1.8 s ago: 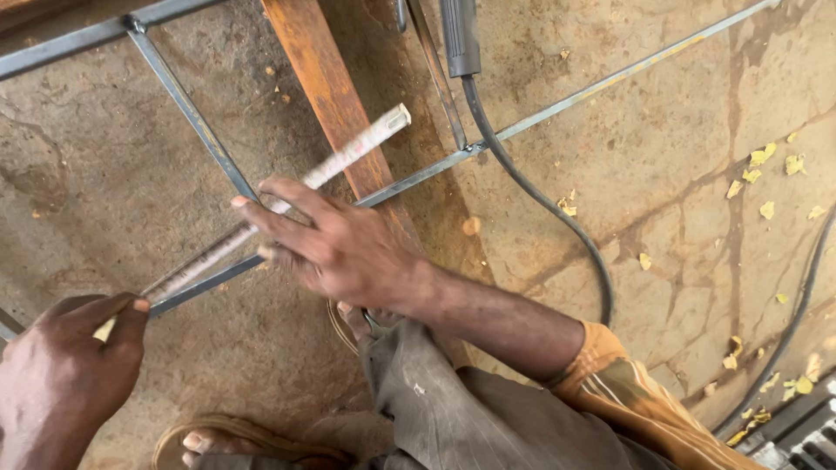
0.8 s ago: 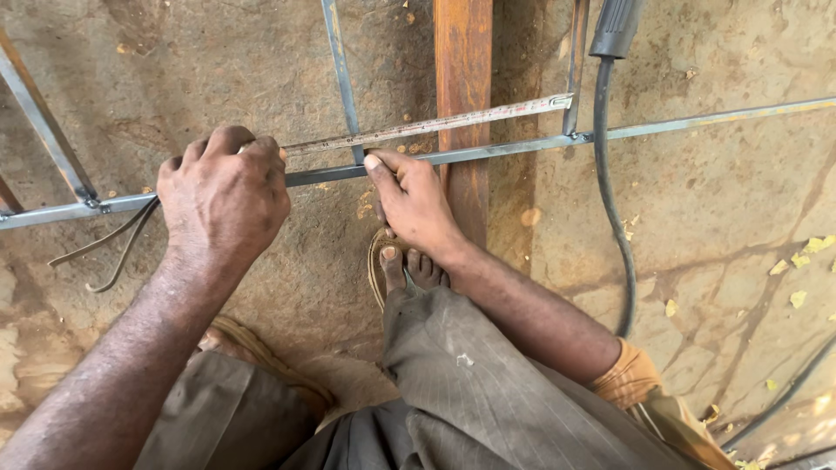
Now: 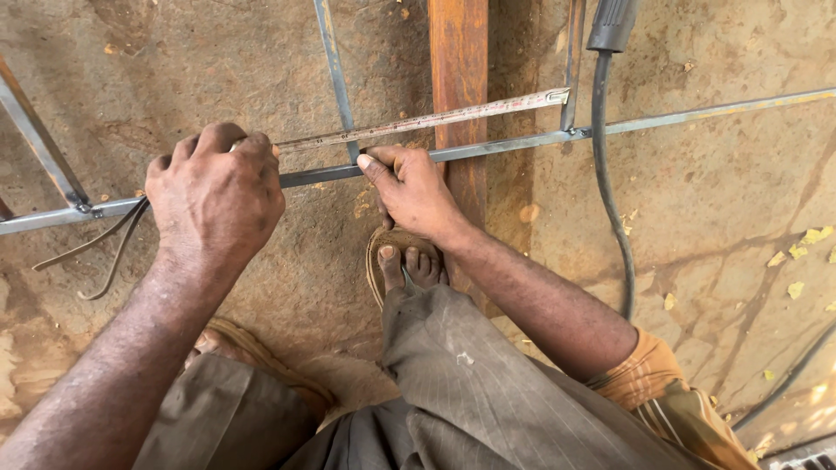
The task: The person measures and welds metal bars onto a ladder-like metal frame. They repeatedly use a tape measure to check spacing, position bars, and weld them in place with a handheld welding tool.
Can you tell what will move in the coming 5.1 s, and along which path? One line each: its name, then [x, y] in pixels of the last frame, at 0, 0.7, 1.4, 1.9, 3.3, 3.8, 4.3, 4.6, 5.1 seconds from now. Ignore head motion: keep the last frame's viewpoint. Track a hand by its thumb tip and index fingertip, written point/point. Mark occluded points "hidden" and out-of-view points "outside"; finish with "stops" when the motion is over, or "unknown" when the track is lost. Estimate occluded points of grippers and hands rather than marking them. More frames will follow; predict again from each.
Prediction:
blue and white tape measure: [232, 162] [226, 170] [260, 307] [281, 338] stops
welding electrode holder: [613, 21] [613, 21] outside [455, 61] [411, 34] [411, 38] [432, 20] outside outside
left hand: [267, 158]/[260, 156] [267, 166]/[258, 146] [364, 289]/[355, 247] [386, 147]/[354, 149] [375, 141]/[359, 156] [376, 143]/[364, 159] [373, 138]/[356, 152] [375, 152]/[356, 167] [374, 156]/[355, 168]
right hand: [360, 162]/[353, 163] [358, 174]/[354, 173] outside [403, 167]/[490, 24] [365, 142]/[447, 12] [366, 138]/[449, 6] [381, 117]/[446, 3] outside outside

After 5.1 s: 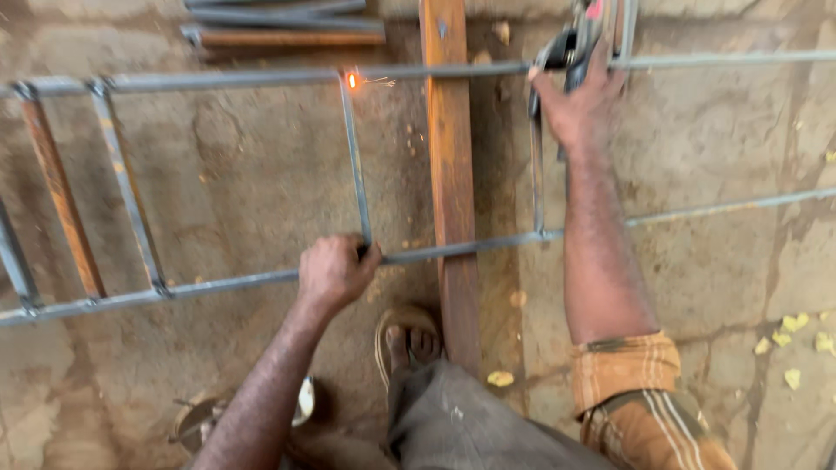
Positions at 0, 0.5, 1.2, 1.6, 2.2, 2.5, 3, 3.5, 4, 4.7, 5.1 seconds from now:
blue and white tape measure: [302, 401] [302, 401] [304, 400] [357, 342] [460, 243] [459, 241] [466, 238] [467, 238] [468, 241] [318, 342] [238, 281]
welding electrode holder: [584, 46] [570, 142] stops
left hand: [379, 247]/[364, 256] [366, 252]/[333, 185] [315, 413]/[320, 359] [371, 351]/[343, 315] [177, 269]/[179, 257] [192, 264]/[188, 254] [300, 220]/[286, 197] [374, 189]/[351, 171] [380, 407]/[375, 401] [306, 319]/[315, 322] [262, 271]/[265, 267]
right hand: [536, 76]/[613, 31] [445, 226]/[445, 210] [446, 275]/[441, 259] [359, 376]/[340, 311] [492, 235]/[462, 216] [485, 239]/[457, 218] [479, 244]/[448, 229] [477, 247]/[446, 231] [476, 253]/[446, 236] [367, 373]/[359, 309] [413, 282]/[406, 249]

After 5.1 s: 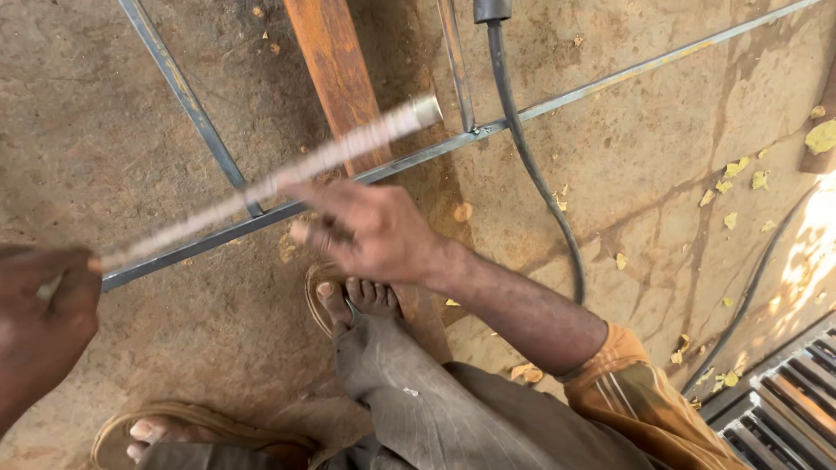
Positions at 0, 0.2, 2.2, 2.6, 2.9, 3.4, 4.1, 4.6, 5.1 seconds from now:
blue and white tape measure: [47, 290] [92, 252] [82, 438] stops
welding electrode holder: [491, 9] [491, 9] hidden [543, 166] [475, 263] [404, 286] [395, 291] stops
left hand: [98, 263]/[105, 255] [131, 233]/[126, 242] [238, 213]/[195, 168] [246, 165]/[226, 150] [241, 149]/[218, 142] [231, 129]/[224, 129] [234, 129]/[230, 132] [244, 138]/[241, 162] [242, 141]/[251, 146]
right hand: [308, 235]/[291, 193] [308, 181]/[307, 139] unknown

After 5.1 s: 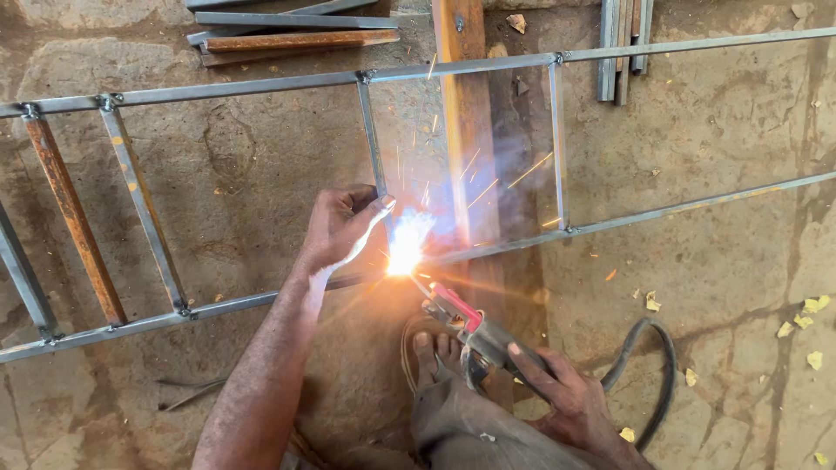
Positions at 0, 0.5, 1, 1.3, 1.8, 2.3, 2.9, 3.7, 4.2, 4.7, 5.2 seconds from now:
blue and white tape measure: [278, 391] [278, 391] [278, 391] [278, 391] [278, 391] [245, 367] [291, 379] [362, 169] [415, 244] [523, 189] [515, 161]
welding electrode holder: [486, 337] [616, 252] outside outside outside stops
short grey metal bar: [297, 21] [297, 21] [297, 21] [297, 21] [295, 25] [255, 3] [274, 127] [268, 116] [268, 116] [268, 116] [296, 146]
left hand: [390, 202]/[391, 206] [387, 198]/[381, 204] [345, 141]/[332, 144] [272, 21]/[261, 18] [287, 39]/[283, 26] [257, 80]/[240, 73] [294, 181]/[274, 177] [334, 160]/[334, 149] [379, 200]/[375, 195] [258, 138]/[239, 135] [312, 170]/[295, 174]
right hand: [511, 421]/[513, 346] [621, 317]/[605, 276] [558, 16]/outside [524, 28]/outside [338, 395]/[302, 378] [299, 391]/[251, 382] [317, 342]/[281, 331] [362, 165]/[349, 119] [387, 255]/[367, 180] [497, 185]/[484, 157] [495, 164]/[487, 141]

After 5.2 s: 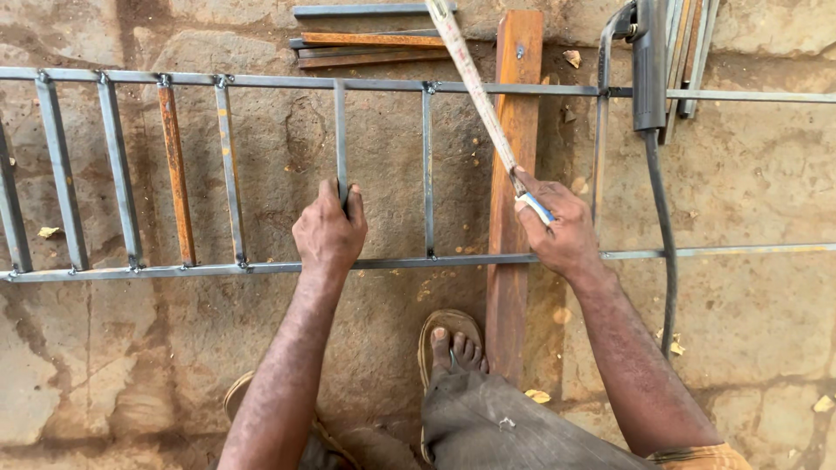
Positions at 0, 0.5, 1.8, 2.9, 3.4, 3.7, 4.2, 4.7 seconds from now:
blue and white tape measure: [536, 210] [536, 213] [533, 217] [539, 215] [536, 224] [469, 316] [391, 347] [391, 347]
short grey metal bar: [342, 170] [336, 171] [328, 168] [330, 187] [327, 170] [326, 172] [310, 202] [299, 119]
left hand: [354, 191]/[339, 192] [348, 201]/[336, 209] [346, 200]/[333, 213] [344, 197]/[329, 208] [344, 202]/[328, 209] [343, 197]/[335, 214] [312, 187]/[321, 219] [190, 188]/[256, 240]
right hand: [523, 208]/[519, 186] [524, 212]/[523, 182] [521, 216]/[519, 186] [524, 213]/[521, 183] [525, 228]/[519, 197] [466, 329]/[453, 291] [369, 248]/[351, 191] [305, 180]/[321, 162]

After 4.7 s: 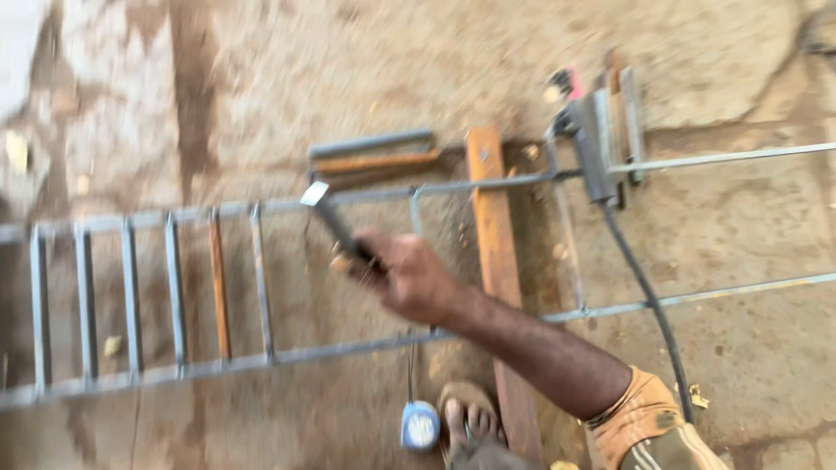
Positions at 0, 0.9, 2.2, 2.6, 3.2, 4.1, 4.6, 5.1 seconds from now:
blue and white tape measure: [419, 426] [419, 426] [419, 426] [419, 426] [419, 426] [419, 426] [419, 442] [373, 317]
short grey metal bar: [345, 235] [351, 309] [353, 264] [358, 264] [357, 273] [359, 283] [357, 286] [354, 278]
left hand: [269, 287]/[306, 326] [292, 266]/[294, 272] [346, 309]/[330, 286] [377, 325]/[367, 324] [371, 333]/[366, 336] [372, 329]/[362, 309] [367, 323]/[360, 311] [365, 315]/[352, 307]
right hand: [341, 277]/[352, 263] [355, 295]/[351, 288] [343, 292]/[349, 284] [350, 289]/[357, 282] [348, 293]/[358, 291] [375, 348]/[377, 321] [422, 446]/[403, 425] [359, 302]/[360, 303]

